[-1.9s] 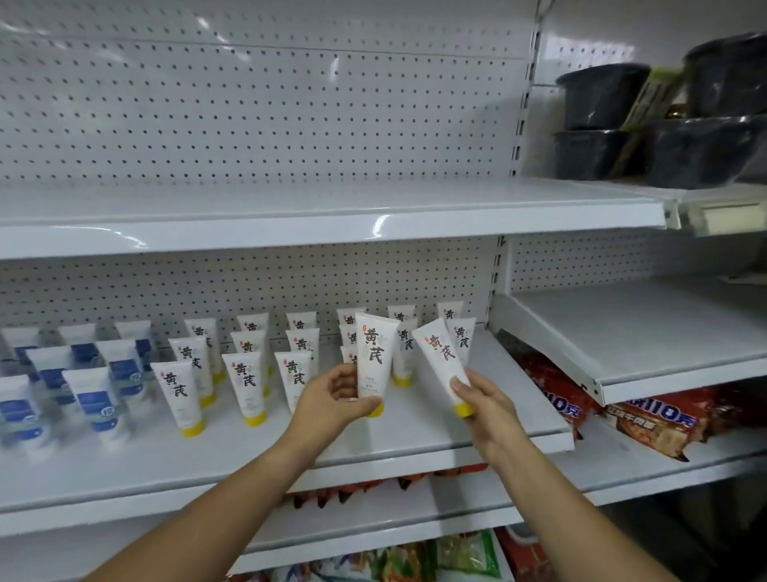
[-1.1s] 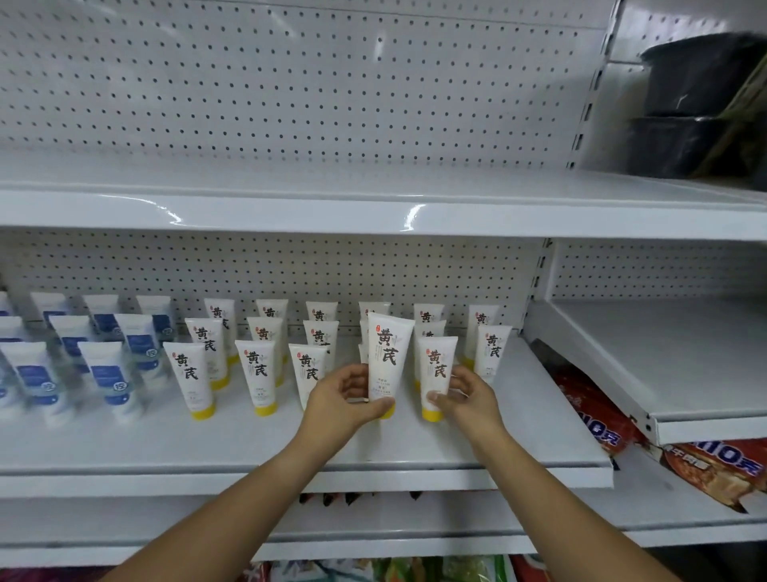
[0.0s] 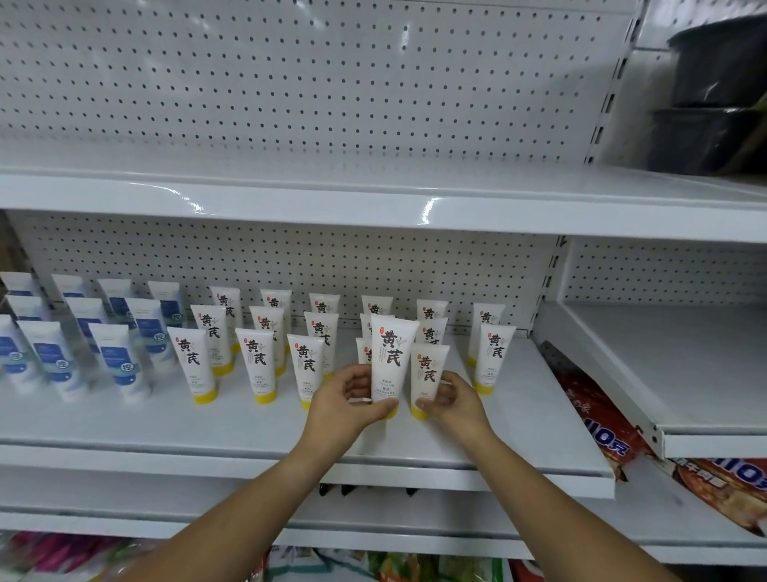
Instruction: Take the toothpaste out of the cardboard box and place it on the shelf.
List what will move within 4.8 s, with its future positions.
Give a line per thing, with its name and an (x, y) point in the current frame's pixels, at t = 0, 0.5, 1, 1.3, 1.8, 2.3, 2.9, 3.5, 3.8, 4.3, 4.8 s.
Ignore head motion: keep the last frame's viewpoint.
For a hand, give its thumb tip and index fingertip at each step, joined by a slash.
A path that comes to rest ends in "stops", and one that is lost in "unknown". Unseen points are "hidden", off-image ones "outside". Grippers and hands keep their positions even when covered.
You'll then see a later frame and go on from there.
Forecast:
white toothpaste tube with yellow cap: (391, 362) (456, 374) (507, 378) (504, 374) (499, 377) (500, 376) (496, 389) stops
left hand: (394, 406)/(378, 373) (460, 420)/(443, 388) (512, 420)/(494, 393) (512, 410)/(489, 387) (504, 413)/(489, 389) (502, 420)/(492, 392) (465, 341)/(474, 332) (431, 334)/(437, 312) (427, 332)/(441, 323) (395, 320)/(400, 300) (369, 330)/(380, 316)
right hand: (417, 405)/(428, 378) (512, 334)/(506, 321) (523, 370)/(522, 337) (517, 369)/(517, 342) (514, 371)/(511, 347) (514, 373)/(511, 347) (520, 311)/(519, 287) (490, 316)/(482, 297) (492, 318)/(483, 300) (440, 324)/(433, 302) (426, 331)/(409, 320)

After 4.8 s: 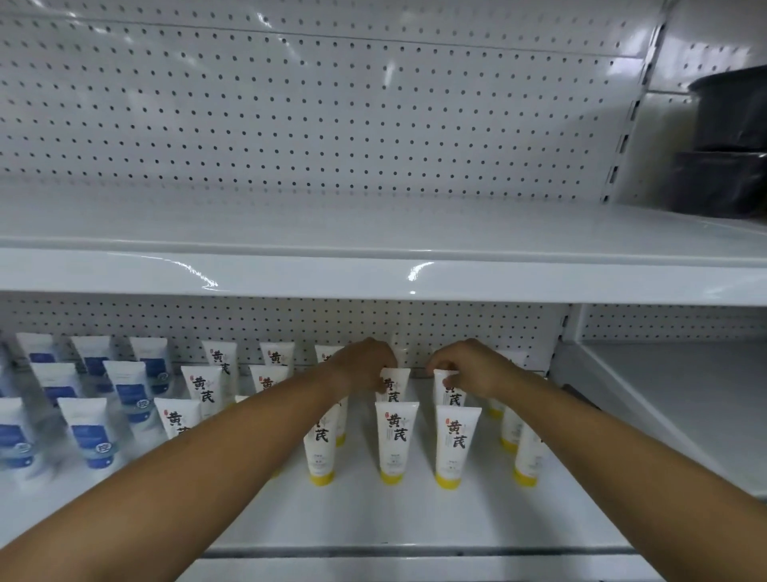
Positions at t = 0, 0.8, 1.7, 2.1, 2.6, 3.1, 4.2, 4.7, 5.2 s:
left hand: (384, 387)/(394, 369) (385, 398)/(389, 378) (328, 386)/(332, 375) (332, 387)/(336, 371) (260, 372)/(269, 360) (258, 420)/(274, 405) (174, 420)/(198, 391) (181, 421)/(200, 406) (182, 424)/(201, 410)
right hand: (446, 385)/(428, 373) (448, 390)/(436, 379) (389, 388)/(381, 373) (388, 387)/(386, 379) (305, 383)/(307, 363) (313, 423)/(292, 407) (243, 423)/(233, 398) (258, 414)/(238, 401) (258, 418)/(249, 399)

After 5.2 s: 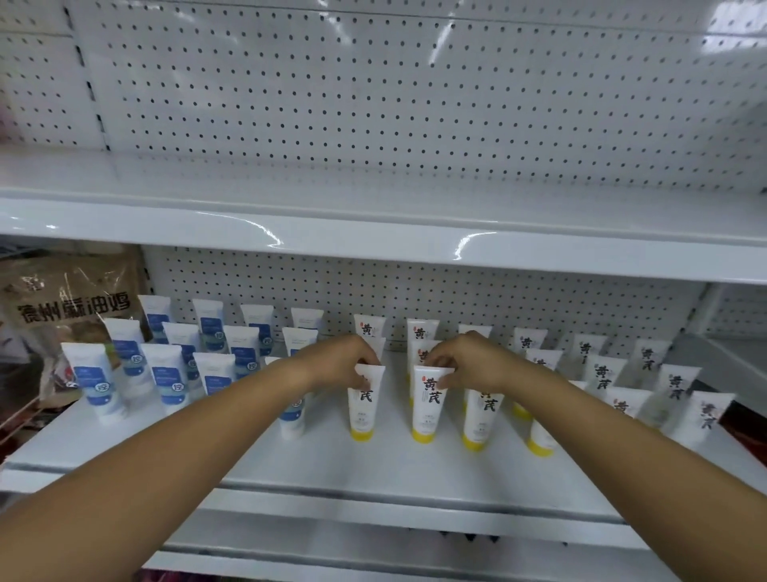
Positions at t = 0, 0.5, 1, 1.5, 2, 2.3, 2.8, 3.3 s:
left hand: (367, 387)/(379, 376) (369, 340)/(375, 327) (371, 347)/(381, 338) (369, 344)/(380, 337) (250, 318)/(264, 314) (183, 316)/(197, 313) (139, 360)/(166, 350) (148, 359)/(172, 348)
right hand: (438, 387)/(423, 369) (428, 348)/(423, 331) (420, 351)/(413, 336) (418, 356)/(414, 342) (317, 326)/(314, 314) (276, 328)/(275, 315) (268, 382)/(272, 364) (281, 380)/(280, 367)

